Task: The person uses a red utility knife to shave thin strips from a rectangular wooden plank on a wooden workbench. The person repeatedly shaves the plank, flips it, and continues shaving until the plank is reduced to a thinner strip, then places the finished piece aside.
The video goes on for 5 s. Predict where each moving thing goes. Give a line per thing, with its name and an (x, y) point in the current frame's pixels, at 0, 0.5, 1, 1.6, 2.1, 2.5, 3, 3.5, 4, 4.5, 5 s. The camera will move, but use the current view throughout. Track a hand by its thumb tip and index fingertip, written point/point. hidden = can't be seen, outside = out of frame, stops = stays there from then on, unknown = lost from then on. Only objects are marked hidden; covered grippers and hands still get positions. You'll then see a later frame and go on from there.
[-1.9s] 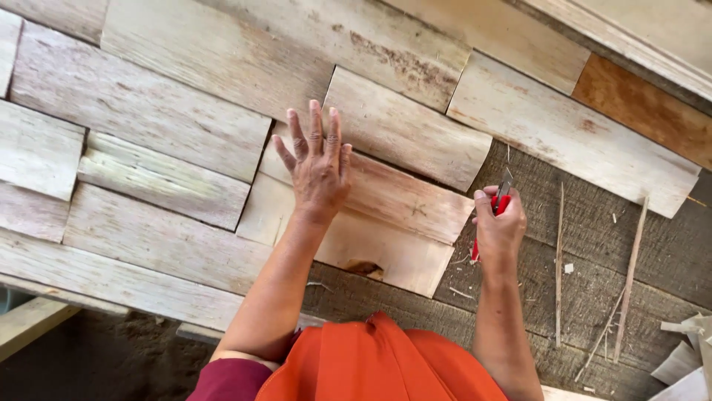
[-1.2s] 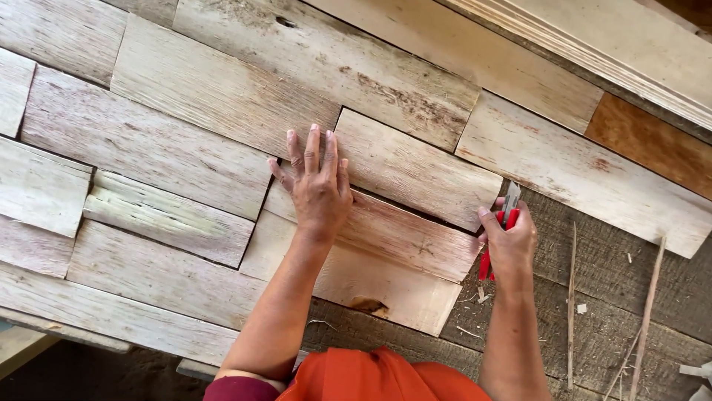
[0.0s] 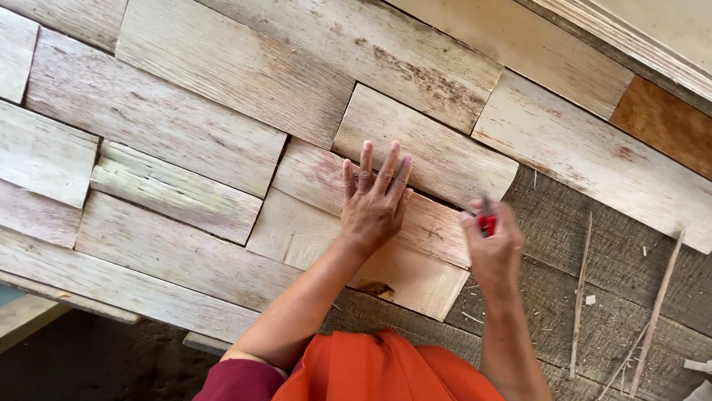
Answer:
red utility knife: (487, 224) (433, 233) (426, 234) (425, 239) (420, 240) (424, 244) (509, 250) (502, 246) (501, 247) (512, 236) (514, 237)
right hand: (468, 215)/(477, 204) (409, 237)/(425, 206) (408, 237)/(425, 206) (405, 240)/(424, 209) (403, 240)/(424, 206) (406, 240)/(427, 206) (494, 241)/(507, 225) (481, 240)/(493, 230) (482, 239)/(493, 230) (492, 234)/(495, 230) (494, 232)/(497, 230)

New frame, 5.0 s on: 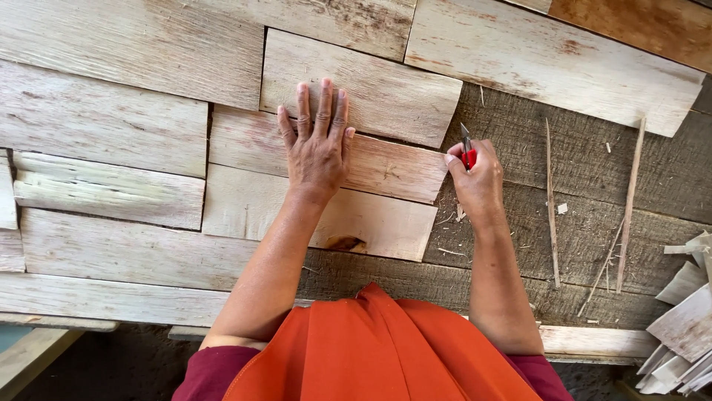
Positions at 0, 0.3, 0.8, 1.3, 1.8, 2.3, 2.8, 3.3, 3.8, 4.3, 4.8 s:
red utility knife: (469, 158) (471, 146) (451, 132) (482, 159) (472, 186) (439, 180) (405, 188) (449, 179) (458, 120) (473, 157) (484, 235)
pinkish rectangular wooden plank: (328, 154) (328, 153) (327, 154) (329, 154) (333, 154) (329, 155) (333, 153) (327, 150) (328, 152) (327, 152) (322, 133)
left hand: (352, 128)/(345, 92) (351, 127)/(345, 91) (351, 127)/(346, 91) (352, 127)/(345, 90) (388, 147)/(386, 107) (384, 156)/(386, 119) (386, 153)/(388, 117) (384, 153)/(386, 117) (384, 155)/(386, 116) (381, 155)/(386, 118) (465, 253)/(493, 236)
right hand: (449, 158)/(452, 155) (451, 144)/(456, 135) (430, 129)/(443, 95) (463, 153)/(471, 140) (450, 183)/(463, 176) (416, 178)/(425, 154) (387, 191)/(395, 154) (431, 171)/(444, 147) (434, 122)/(448, 92) (460, 151)/(465, 132) (478, 227)/(483, 218)

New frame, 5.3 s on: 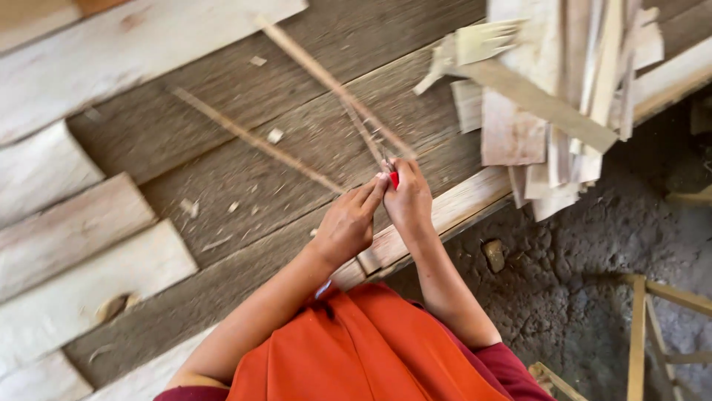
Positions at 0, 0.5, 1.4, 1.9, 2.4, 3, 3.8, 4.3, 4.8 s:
red utility knife: (394, 178) (537, 116) (394, 171) (172, 268) (160, 288) (148, 283) stops
long wooden straightedge strip: (536, 102) (529, 107) (358, 132) (158, 220) (143, 237) (142, 231) stops
left hand: (369, 208)/(388, 179) (502, 129)/(503, 124) (350, 143)/(345, 162) (90, 246)/(71, 225) (78, 227)/(50, 199) (96, 210)/(67, 185) (106, 209)/(79, 179) (110, 207)/(82, 177) (102, 208)/(83, 177)
right hand: (386, 173)/(390, 164) (531, 120)/(548, 93) (362, 181)/(375, 154) (147, 284)/(163, 244) (133, 293)/(145, 249) (136, 284)/(141, 238) (134, 279)/(146, 233) stops

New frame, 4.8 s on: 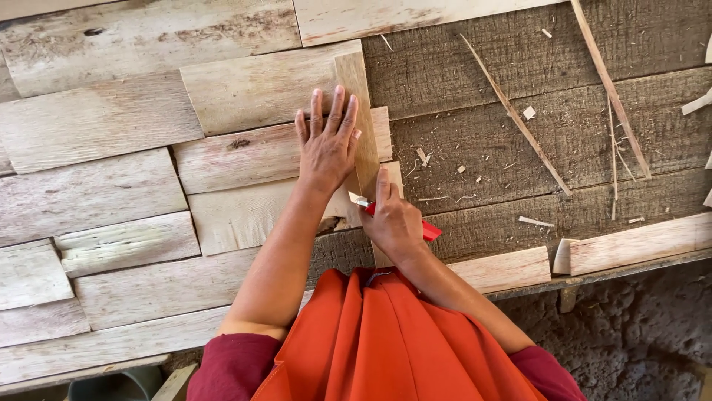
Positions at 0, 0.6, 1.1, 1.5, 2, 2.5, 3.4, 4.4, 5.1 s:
red utility knife: (376, 211) (374, 210) (389, 193) (399, 162) (387, 161) (384, 171) (390, 207) (384, 163) (386, 181)
left hand: (356, 132)/(355, 98) (356, 131)/(357, 97) (365, 138)/(355, 98) (370, 160)/(359, 103) stops
right hand: (363, 204)/(385, 169) (360, 206)/(383, 168) (375, 199)/(386, 171) (386, 140)/(394, 138) (371, 134)/(378, 132) (368, 142)/(377, 141) (376, 180)/(384, 181) (368, 134)/(376, 133) (372, 156)/(379, 156)

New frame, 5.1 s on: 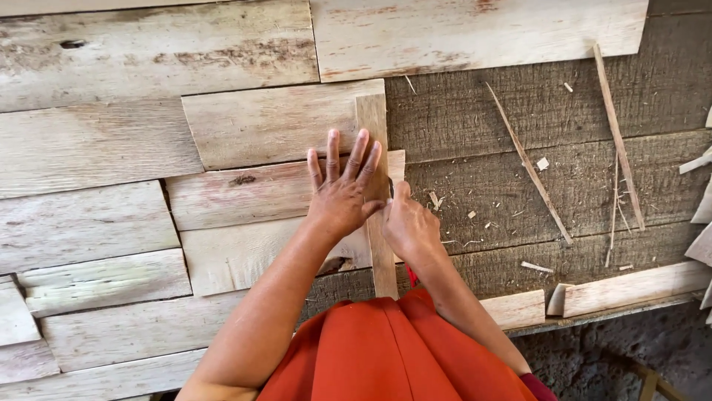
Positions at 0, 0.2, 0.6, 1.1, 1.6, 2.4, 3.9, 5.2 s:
red utility knife: (402, 231) (403, 242) (401, 254) (399, 217) (400, 212) (403, 255) (405, 229) (397, 210)
right hand: (389, 204)/(395, 203) (392, 215)/(395, 215) (393, 231)/(395, 230) (389, 184)/(394, 181) (386, 182)/(393, 177) (392, 231)/(396, 229) (386, 205)/(396, 201) (386, 179)/(392, 176)

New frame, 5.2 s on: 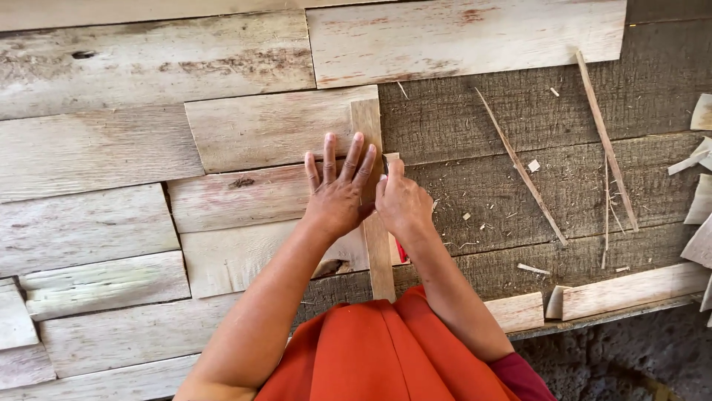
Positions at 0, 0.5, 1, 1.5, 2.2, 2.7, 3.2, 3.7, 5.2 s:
red utility knife: (394, 212) (400, 237) (401, 254) (404, 233) (400, 235) (400, 240) (403, 254) (401, 254) (445, 249)
long wooden straightedge strip: (374, 200) (374, 200) (374, 198) (374, 201) (373, 200) (374, 199) (374, 198) (374, 201) (476, 182)
left hand: (373, 211)/(373, 150) (377, 210)/(374, 150) (381, 207)/(373, 148) (380, 209)/(374, 148) (378, 208)/(375, 148) (380, 208)/(374, 148) (382, 206)/(373, 147) (380, 208)/(373, 148) (359, 217)/(364, 161)
right hand: (382, 181)/(389, 179) (384, 210)/(390, 208) (389, 233)/(395, 231) (392, 207)/(397, 204) (383, 206)/(391, 203) (382, 215)/(391, 215) (387, 229)/(394, 228) (386, 228)/(391, 227) (438, 194)/(450, 185)

